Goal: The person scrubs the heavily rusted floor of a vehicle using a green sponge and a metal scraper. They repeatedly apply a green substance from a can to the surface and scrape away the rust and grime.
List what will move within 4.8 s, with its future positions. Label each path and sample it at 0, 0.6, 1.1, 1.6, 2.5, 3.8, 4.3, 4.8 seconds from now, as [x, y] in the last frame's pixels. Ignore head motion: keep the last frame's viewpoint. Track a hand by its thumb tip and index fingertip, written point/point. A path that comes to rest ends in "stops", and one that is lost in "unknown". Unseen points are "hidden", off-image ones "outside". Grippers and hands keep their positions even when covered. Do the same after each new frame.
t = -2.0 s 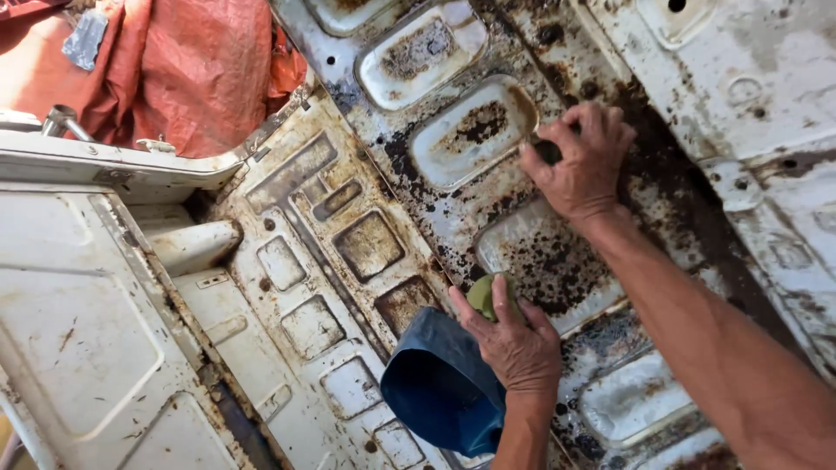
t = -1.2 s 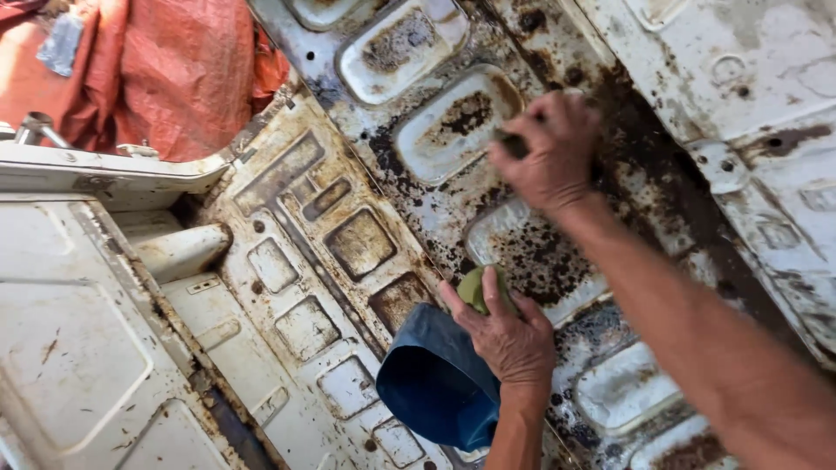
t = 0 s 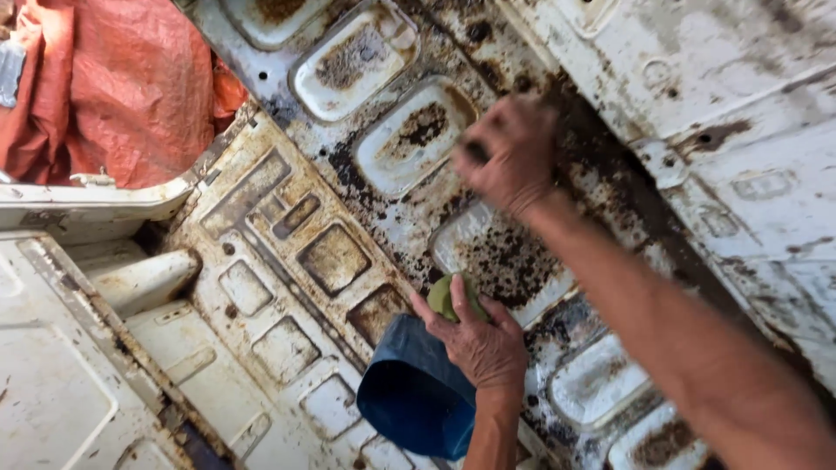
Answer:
green sponge: [453, 298] [451, 308] [459, 304] [453, 304] [440, 313] [455, 304] [460, 299] [451, 296]
dark rectangular sanding block: [483, 149] [407, 240] [499, 158] [464, 173] [383, 253] [426, 220] [478, 164] [365, 205]
left hand: [483, 301]/[462, 281] [488, 301]/[457, 285] [483, 304]/[462, 282] [484, 299]/[459, 283] [465, 306]/[427, 297] [489, 300]/[459, 285] [490, 302]/[466, 277] [485, 303]/[456, 276]
right hand: [455, 160]/[472, 155] [389, 233]/[407, 228] [457, 159]/[476, 170] [439, 169]/[458, 166] [380, 230]/[393, 222] [411, 209]/[426, 215] [448, 173]/[466, 168] [353, 213]/[355, 188]

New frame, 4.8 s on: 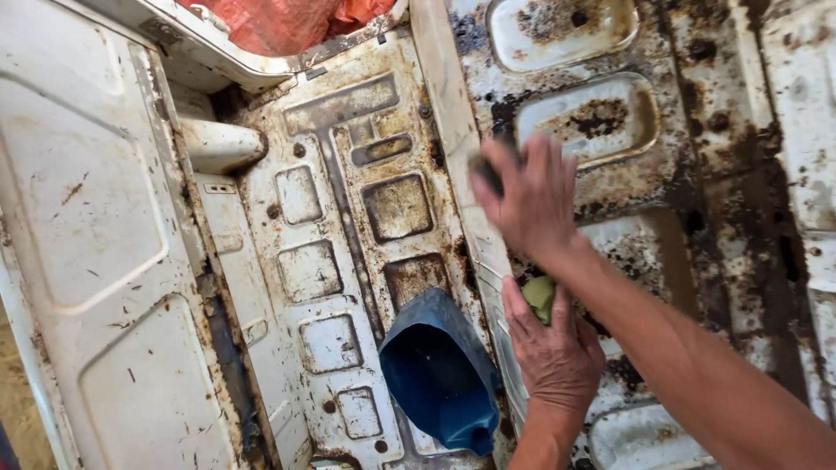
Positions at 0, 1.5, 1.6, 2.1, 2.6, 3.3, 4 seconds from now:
green sponge: [541, 296] [539, 305] [533, 310] [542, 300] hidden hidden [613, 446]
dark rectangular sanding block: [494, 170] [490, 102] [507, 197] [481, 51] [557, 321] [529, 306] [506, 199]
left hand: [573, 317]/[560, 280] [570, 324]/[562, 286] [575, 319]/[557, 287] [564, 328]/[566, 287] [629, 465]/[630, 415] [625, 451]/[640, 427] [625, 459]/[636, 452]
right hand: [477, 172]/[494, 148] [478, 106]/[488, 85] [483, 184]/[498, 152] [461, 68]/[474, 52] [529, 324]/[546, 299] [506, 306]/[522, 285] [484, 194]/[498, 186]

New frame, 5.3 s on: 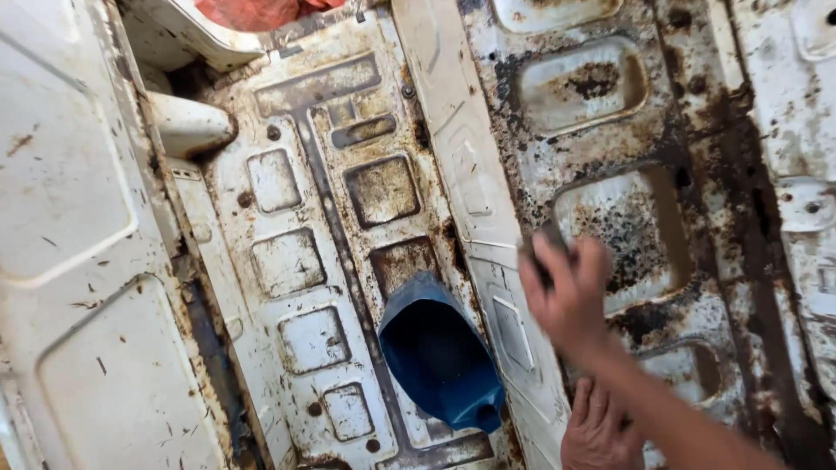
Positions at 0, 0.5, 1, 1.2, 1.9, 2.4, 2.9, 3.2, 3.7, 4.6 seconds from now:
green sponge: hidden hidden [635, 403] [601, 406] [489, 414] [525, 328] [569, 223] [514, 60] [513, 160] hidden
dark rectangular sanding block: [545, 255] [545, 235] [546, 245] [546, 249] [609, 406] [556, 165] [544, 173] [539, 174] [538, 174] [629, 291]
left hand: [635, 423]/[638, 398] [642, 419]/[657, 408] [661, 429]/[664, 413] [646, 430]/[655, 406] [495, 426]/[478, 383] [442, 324]/[437, 320] [583, 237]/[569, 211] [530, 80]/[516, 84] [526, 167]/[513, 165] [445, 331]/[444, 323]
right hand: [526, 258]/[540, 237] [510, 213]/[528, 190] unknown

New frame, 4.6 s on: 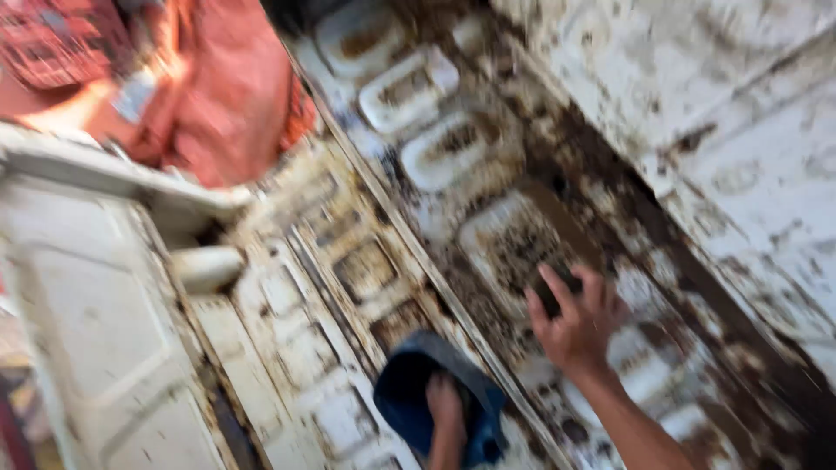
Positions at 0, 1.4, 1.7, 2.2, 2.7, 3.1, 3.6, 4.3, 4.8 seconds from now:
green sponge: hidden [473, 186] [471, 197] [467, 217] [463, 236] [458, 235] [470, 233] stops
dark rectangular sanding block: [556, 290] [557, 301] [558, 303] [564, 303] [547, 295] [569, 308] stops
thin black-handled wire brush: hidden hidden hidden hidden hidden hidden hidden [458, 187] [429, 140]
left hand: [451, 377]/[451, 370] [462, 181]/[470, 187] [400, 124]/[393, 105] [433, 108]/[434, 93] [465, 249]/[448, 216] [476, 236]/[444, 215] [480, 248]/[452, 213] stops
right hand: [531, 286]/[544, 267] [533, 304]/[547, 277] [533, 308]/[547, 279] [538, 305]/[555, 279] [526, 303]/[536, 274] [774, 464]/[800, 430] unknown

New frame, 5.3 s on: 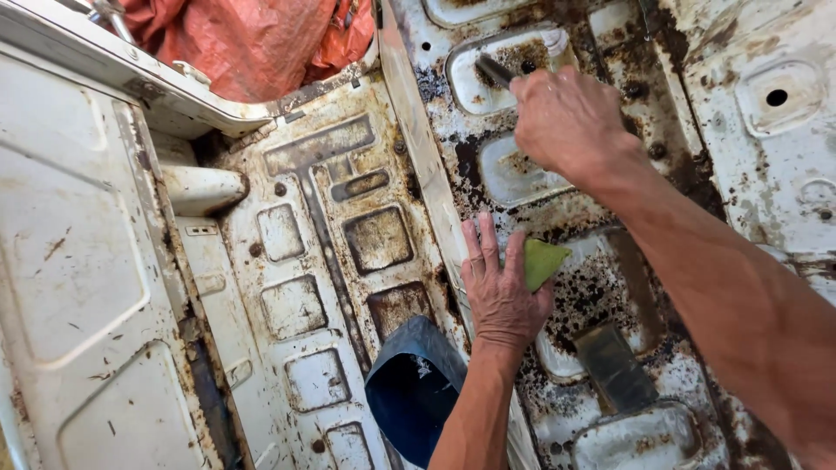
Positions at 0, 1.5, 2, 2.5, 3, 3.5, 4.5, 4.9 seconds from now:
thin black-handled wire brush: [515, 85] [526, 113] [518, 81] [525, 101] [538, 125] [537, 77] [534, 124] [513, 88]
right hand: [533, 105]/[529, 110] [547, 122]/[541, 129] [534, 105]/[532, 109] [533, 133]/[540, 135] [556, 147]/[548, 147] [553, 112]/[547, 110] [552, 131]/[545, 128] [545, 116]/[538, 122]

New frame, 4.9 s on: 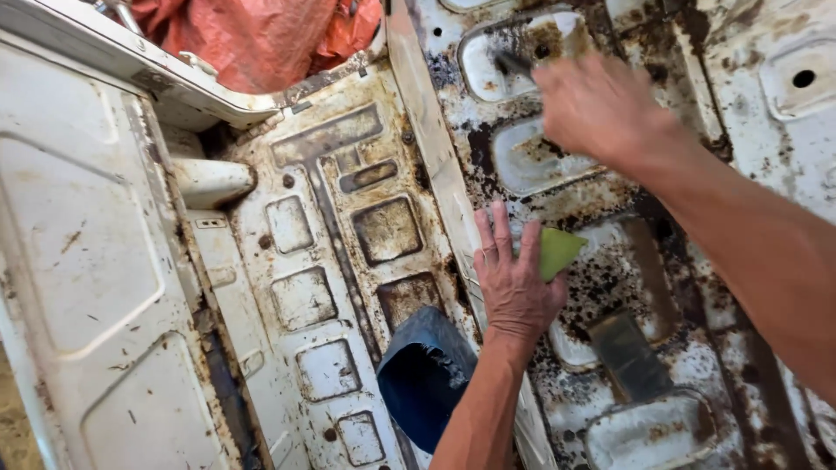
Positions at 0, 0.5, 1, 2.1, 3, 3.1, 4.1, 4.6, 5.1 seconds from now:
thin black-handled wire brush: [533, 76] [534, 105] [535, 59] [569, 96] [611, 106] [609, 77] [605, 99] [574, 85] [572, 66]
right hand: [566, 104]/[557, 110] [554, 110]/[546, 116] [567, 105]/[549, 97] [594, 124]/[577, 122] [615, 134]/[597, 118] [622, 105]/[605, 103] [616, 118]/[608, 120] [592, 99]/[584, 108] [582, 108]/[573, 98]

